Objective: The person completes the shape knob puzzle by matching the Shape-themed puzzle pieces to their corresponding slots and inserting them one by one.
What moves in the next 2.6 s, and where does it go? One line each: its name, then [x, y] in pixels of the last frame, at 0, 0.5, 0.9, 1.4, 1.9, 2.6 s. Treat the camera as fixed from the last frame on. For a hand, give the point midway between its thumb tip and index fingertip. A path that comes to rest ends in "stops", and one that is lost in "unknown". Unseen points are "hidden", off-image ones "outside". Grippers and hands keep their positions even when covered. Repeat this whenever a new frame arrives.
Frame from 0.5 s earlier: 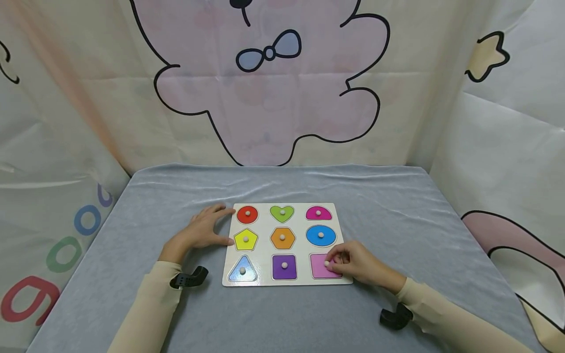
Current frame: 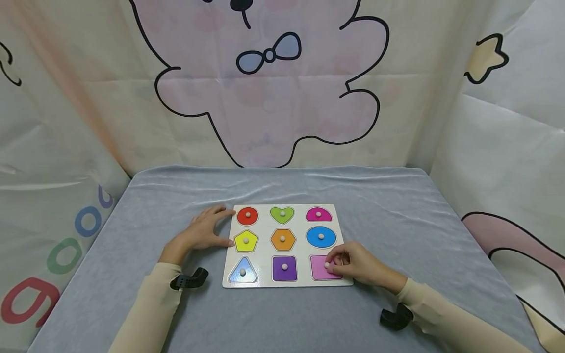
right hand: [331, 271] [330, 270] [331, 261] [328, 240] [319, 226] [314, 208]

